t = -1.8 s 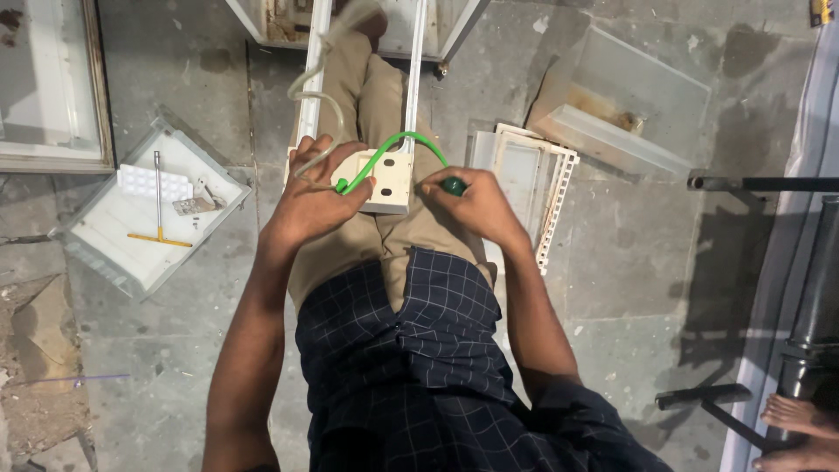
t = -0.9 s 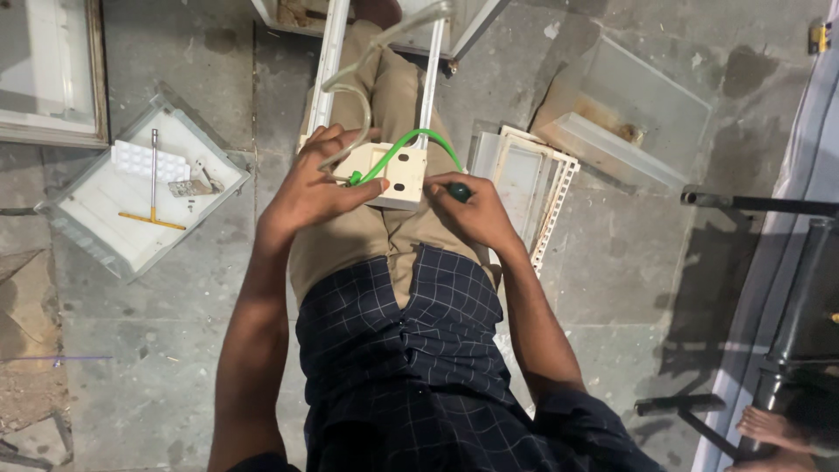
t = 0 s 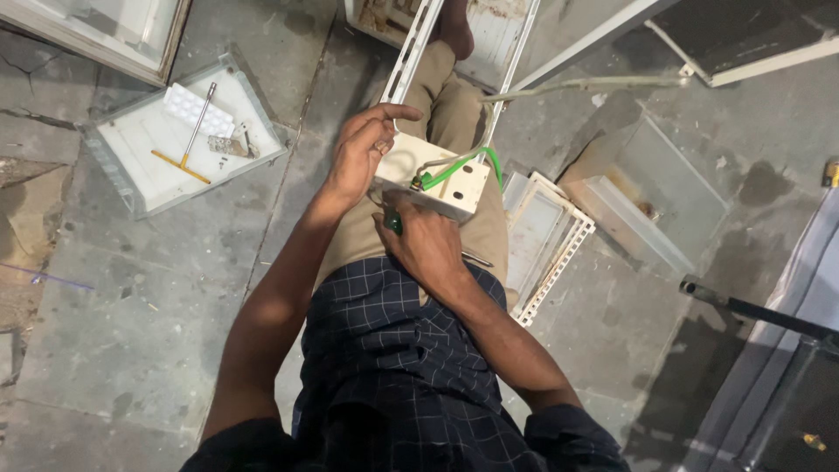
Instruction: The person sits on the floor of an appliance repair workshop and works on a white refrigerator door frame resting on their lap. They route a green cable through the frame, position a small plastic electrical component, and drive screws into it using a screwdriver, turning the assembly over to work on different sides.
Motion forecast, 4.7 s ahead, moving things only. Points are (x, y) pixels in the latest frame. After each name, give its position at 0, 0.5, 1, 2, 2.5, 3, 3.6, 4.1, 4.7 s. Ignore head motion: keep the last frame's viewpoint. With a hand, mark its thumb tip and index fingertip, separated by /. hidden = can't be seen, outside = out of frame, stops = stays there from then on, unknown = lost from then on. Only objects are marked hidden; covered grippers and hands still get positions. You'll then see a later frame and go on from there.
white plastic fridge frame with control box and green cable: (433, 173) (424, 169) (431, 184) (430, 184) (423, 180) (416, 177) (413, 184) (416, 180) (441, 167)
green-handled screwdriver: (395, 223) (416, 231) (426, 245) (533, 207) (482, 183) (479, 181) (474, 189) (476, 183) (514, 188)
left hand: (390, 121)/(421, 111) (391, 122)/(387, 114) (375, 152)/(383, 154) (409, 207)/(411, 191) (402, 181)/(394, 174) (402, 150)/(399, 144) (401, 159)/(384, 164) (411, 147)/(414, 136) (427, 183)/(428, 164)
right hand: (378, 218)/(389, 202) (400, 229)/(397, 214) (400, 248)/(400, 262) (507, 184)/(499, 182) (464, 173)/(465, 168) (465, 171)/(461, 160) (462, 182)/(459, 168) (457, 175)/(457, 162) (493, 167)/(492, 148)

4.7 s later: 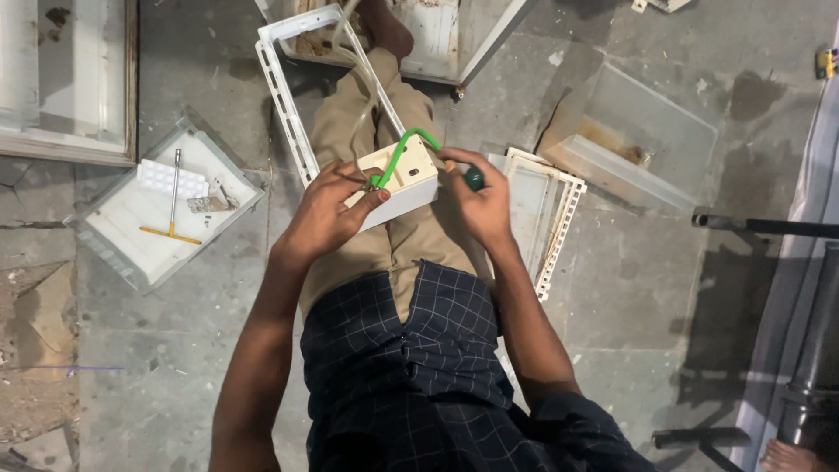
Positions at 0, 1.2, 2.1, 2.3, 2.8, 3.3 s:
white plastic fridge frame with control box and green cable: (396, 177) (398, 195) (406, 183) (397, 206) (367, 206) (359, 213)
green-handled screwdriver: (473, 178) (448, 183) (433, 245) (432, 267) (402, 258) (383, 277)
left hand: (385, 197)/(382, 178) (397, 229)/(377, 171) (413, 224)/(410, 209) (390, 247)/(388, 242) (352, 267)/(371, 269) (358, 240)/(314, 227)
right hand: (447, 163)/(441, 145) (414, 177)/(419, 192) (411, 236)/(402, 206) (394, 251)/(400, 235) (370, 257)/(369, 221) (375, 275)/(366, 233)

